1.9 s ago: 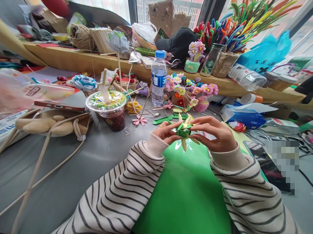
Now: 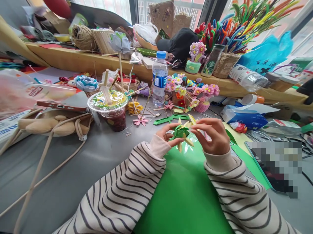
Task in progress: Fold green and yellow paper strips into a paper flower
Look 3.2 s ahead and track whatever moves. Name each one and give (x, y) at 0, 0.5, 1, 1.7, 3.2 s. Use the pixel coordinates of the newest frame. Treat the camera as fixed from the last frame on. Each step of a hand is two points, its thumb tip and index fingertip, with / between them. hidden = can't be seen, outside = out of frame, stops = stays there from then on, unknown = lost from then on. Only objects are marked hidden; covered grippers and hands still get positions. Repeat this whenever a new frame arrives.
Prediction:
right hand: (193, 132)/(191, 129) (192, 132)/(190, 129) (192, 134)/(191, 135) (194, 130)/(195, 131) (187, 134)/(188, 134)

